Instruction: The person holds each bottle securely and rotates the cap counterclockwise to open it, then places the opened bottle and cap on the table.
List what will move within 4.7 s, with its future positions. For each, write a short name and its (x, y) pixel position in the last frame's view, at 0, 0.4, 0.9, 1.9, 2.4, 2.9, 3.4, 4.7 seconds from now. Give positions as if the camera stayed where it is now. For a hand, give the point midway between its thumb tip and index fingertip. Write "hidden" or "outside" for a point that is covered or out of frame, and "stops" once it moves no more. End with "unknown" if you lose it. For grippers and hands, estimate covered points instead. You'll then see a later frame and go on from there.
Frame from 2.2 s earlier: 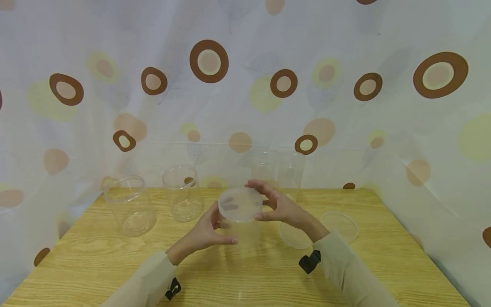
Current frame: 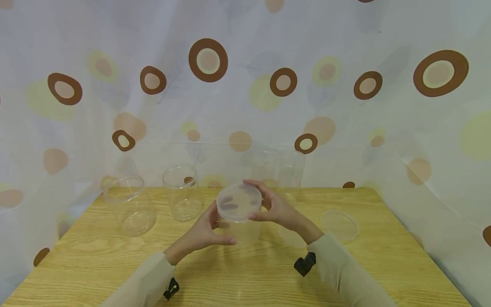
short wide clear plastic jar: (240, 223) (239, 225) (231, 223) (207, 223) (206, 224) (202, 225) (199, 225) (195, 224)
wide translucent round lid: (239, 202) (238, 201) (247, 190) (259, 213) (261, 221) (259, 227) (259, 232) (258, 235)
left hand: (240, 213) (239, 214) (231, 215) (207, 218) (205, 219) (203, 219) (200, 222) (195, 205)
right hand: (251, 196) (250, 192) (260, 185) (264, 205) (260, 214) (255, 220) (254, 228) (263, 203)

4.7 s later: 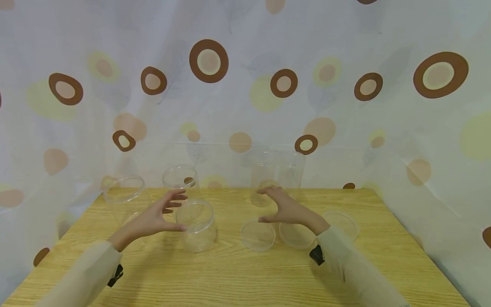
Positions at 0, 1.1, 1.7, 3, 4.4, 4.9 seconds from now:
tall narrow clear plastic bottle: (263, 180) (263, 180) (263, 180) (263, 179) (261, 184) (261, 194)
small translucent round lid: (265, 155) (265, 155) (265, 155) (264, 155) (262, 157) (264, 166)
left hand: (195, 205) (249, 184) (259, 178) (263, 174) (263, 177) (262, 186)
right hand: (262, 204) (280, 153) (275, 154) (271, 156) (271, 157) (269, 166)

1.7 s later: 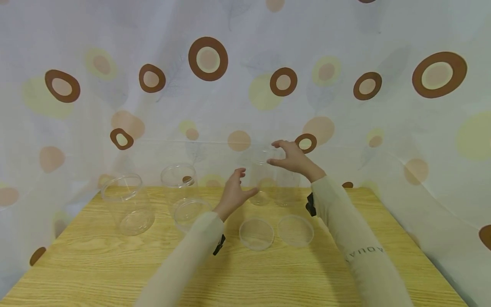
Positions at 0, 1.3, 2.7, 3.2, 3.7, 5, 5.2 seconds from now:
tall narrow clear plastic bottle: (262, 177) (262, 178) (261, 183) (260, 193) (258, 197) (256, 205) (255, 205)
small translucent round lid: (264, 153) (264, 154) (262, 156) (263, 165) (261, 168) (259, 174) (257, 175)
left hand: (258, 177) (262, 173) (262, 176) (261, 185) (260, 188) (259, 198) (257, 197)
right hand: (274, 153) (270, 155) (270, 156) (268, 165) (265, 166) (264, 173) (265, 172)

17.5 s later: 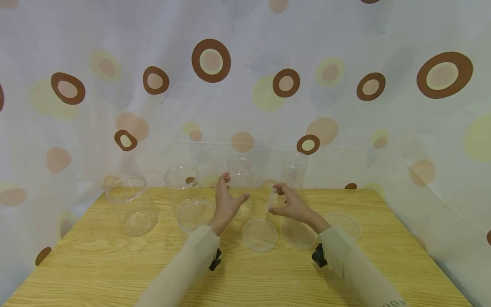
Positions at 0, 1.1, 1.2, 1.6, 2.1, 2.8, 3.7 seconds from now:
small translucent round lid: (272, 200) (263, 205) (262, 205) (262, 207) (261, 210) (261, 210) hidden
left hand: (245, 181) (241, 181) (241, 181) (240, 181) (239, 176) (255, 164) (282, 178)
right hand: (275, 195) (265, 198) (264, 199) (263, 203) (264, 196) (281, 161) (308, 155)

